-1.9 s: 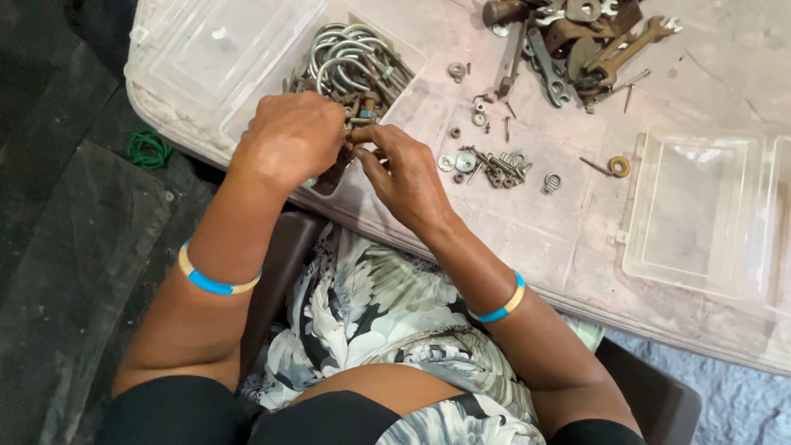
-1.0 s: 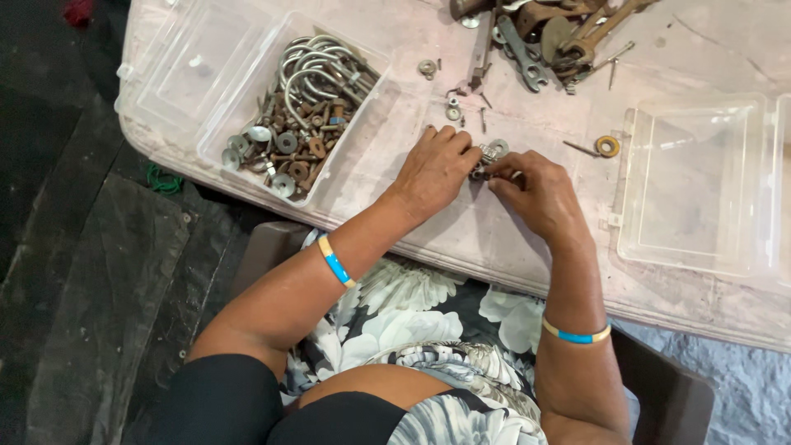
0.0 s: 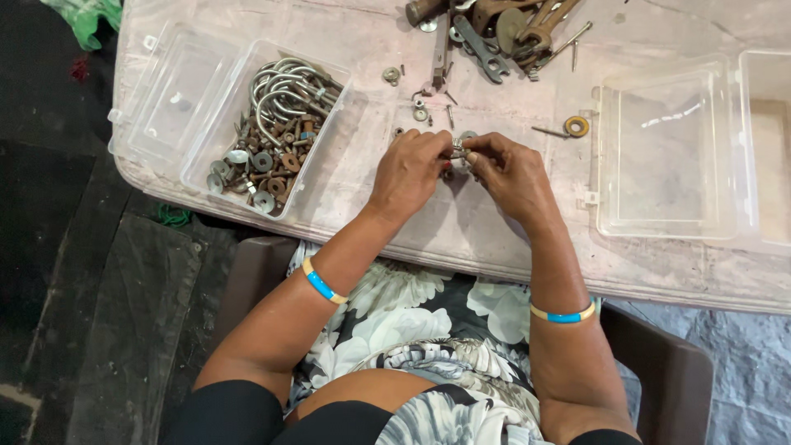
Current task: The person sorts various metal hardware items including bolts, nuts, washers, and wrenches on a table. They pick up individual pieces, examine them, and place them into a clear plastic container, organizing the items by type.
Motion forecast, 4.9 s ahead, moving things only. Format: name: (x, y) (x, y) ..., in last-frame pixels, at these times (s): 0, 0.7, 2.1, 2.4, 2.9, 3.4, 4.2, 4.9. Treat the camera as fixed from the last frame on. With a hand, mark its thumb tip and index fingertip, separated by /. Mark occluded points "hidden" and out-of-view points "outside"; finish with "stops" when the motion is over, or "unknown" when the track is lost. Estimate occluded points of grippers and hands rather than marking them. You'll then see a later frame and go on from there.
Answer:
short rusty bolt: (457, 151) (452, 149) (350, 108) hidden hidden hidden hidden hidden
left hand: (444, 161)/(446, 150) (444, 157)/(448, 147) (347, 119)/(339, 115) (238, 164)/(231, 162) (309, 159)/(299, 155) (418, 162)/(415, 147) (430, 152)/(421, 140) (387, 121)/(382, 116)
right hand: (473, 158)/(469, 144) (465, 137)/(460, 156) (488, 141)/(484, 140) (507, 130)/(507, 128) (482, 144)/(484, 136) (450, 149)/(445, 139) (461, 124)/(466, 114) (478, 77)/(486, 65)

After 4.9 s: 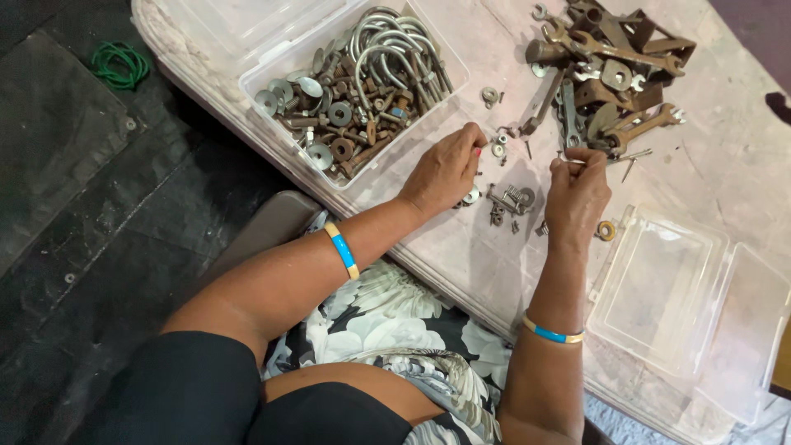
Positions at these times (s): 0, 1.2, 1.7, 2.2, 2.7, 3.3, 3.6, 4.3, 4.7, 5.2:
long silver screw: hidden (510, 181) (550, 192) (463, 125) (344, 111) stops
left hand: (477, 152)/(476, 145) (507, 182)/(507, 171) (503, 185)/(504, 173) (510, 193)/(510, 150) (489, 180)/(506, 153) (500, 194)/(510, 185) (506, 221)/(514, 211) (514, 201)/(520, 191) (509, 171)/(516, 164) (476, 148)/(482, 138)
right hand: (559, 164)/(570, 159) (533, 172)/(507, 162) (574, 180)/(563, 162) (535, 95)/(485, 88) (591, 111)/(537, 74) (572, 221)/(574, 209) (575, 226)/(577, 208) (575, 219)/(582, 218) (578, 212)/(572, 209) (511, 212)/(514, 196)

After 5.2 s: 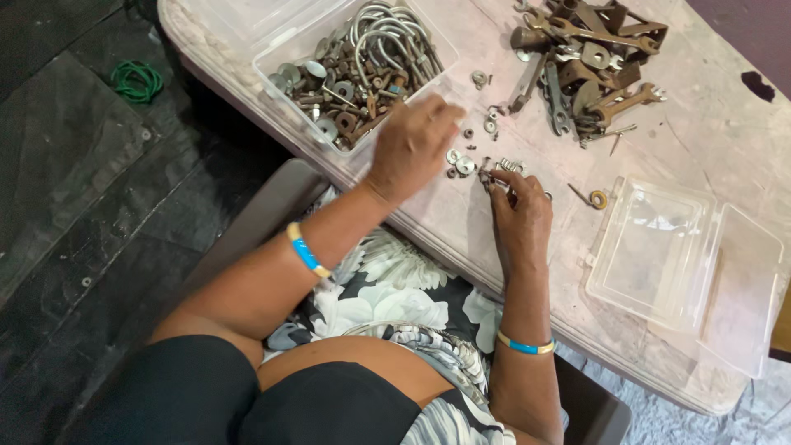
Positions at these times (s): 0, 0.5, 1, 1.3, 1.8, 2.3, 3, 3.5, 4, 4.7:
left hand: (456, 126)/(461, 116) (421, 115)/(420, 105) (447, 177)/(452, 167) (430, 123)/(434, 113) (377, 86)/(378, 79) (463, 136)/(472, 133) (343, 49)/(347, 34) (341, 46)/(334, 30) (346, 37)/(322, 27) (447, 159)/(452, 147)
right hand: (492, 191)/(494, 176) (499, 183)/(504, 180) (530, 177)/(527, 180) (529, 179)/(532, 171) (536, 176)/(531, 171) (521, 179)/(523, 171) (521, 175)/(519, 170) (384, 133)/(384, 118) (345, 111)/(341, 84) (519, 172)/(520, 154)

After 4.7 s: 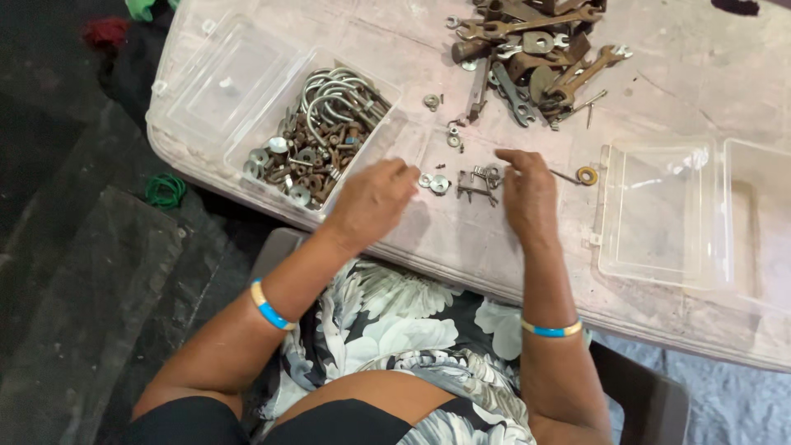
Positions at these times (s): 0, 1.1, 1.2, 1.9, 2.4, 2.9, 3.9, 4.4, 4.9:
silver coil spring: (482, 172) (514, 192) (507, 200) stops
long dark bolt: (475, 190) (475, 190) (475, 190) (482, 211) (556, 182) hidden hidden hidden hidden
shiny silver washer: (440, 184) (440, 180) (440, 180) (439, 195) (429, 196) hidden hidden hidden hidden
left hand: (415, 191)/(415, 179) (440, 184)/(455, 167) (431, 181)/(442, 161) (440, 204)/(445, 191) (434, 204)/(433, 190) (429, 189)/(424, 186) (455, 195)/(447, 191) (437, 172)/(436, 176) (454, 208)/(450, 203)
right hand: (509, 169)/(501, 152) (527, 195)/(526, 183) (537, 187)/(535, 175) (493, 214)/(494, 209) (563, 188)/(557, 175) (510, 200)/(513, 201) (469, 211)/(479, 206) (539, 189)/(535, 189) (535, 202)/(531, 205)

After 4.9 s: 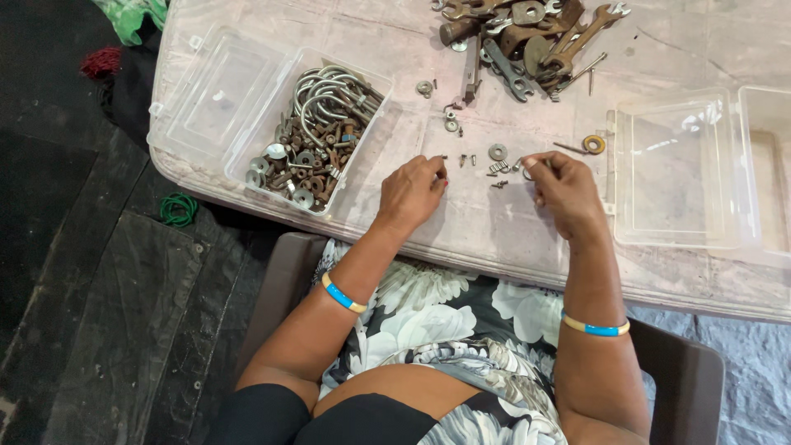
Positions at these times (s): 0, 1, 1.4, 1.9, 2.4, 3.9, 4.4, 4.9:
left hand: (445, 183)/(440, 178) (435, 156)/(432, 164) (455, 180)/(446, 171) (455, 169)/(459, 153) (463, 170)/(457, 155) (300, 97)/(291, 96) (406, 107)/(407, 82) (420, 103)/(427, 77)
right hand: (528, 163)/(525, 167) (513, 171)/(518, 161) (522, 167)/(524, 161) (563, 156)/(568, 150) (472, 165)/(477, 157) (425, 105)/(412, 91) (521, 152)/(520, 135) (523, 153)/(522, 133)

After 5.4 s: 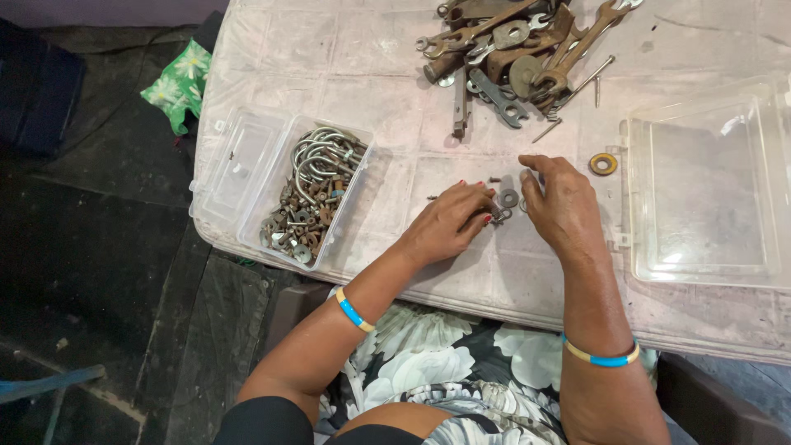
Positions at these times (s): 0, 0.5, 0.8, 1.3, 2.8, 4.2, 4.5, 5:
flat grey wrench: (496, 98) (496, 98) (496, 98) (496, 98) (445, 94) hidden (447, 103) (447, 103)
long rusty socket wrench: (461, 103) (459, 91) (450, 86) (445, 82) stops
triangular metal loop: hidden hidden hidden hidden hidden (493, 171) (493, 171) (495, 197)
left hand: (486, 215)/(490, 194) (461, 136)/(463, 107) (433, 120)/(434, 97) (472, 130)/(476, 98) (449, 114)/(452, 103) (470, 97)/(473, 74) (473, 114)/(489, 102) (471, 195)/(476, 184)

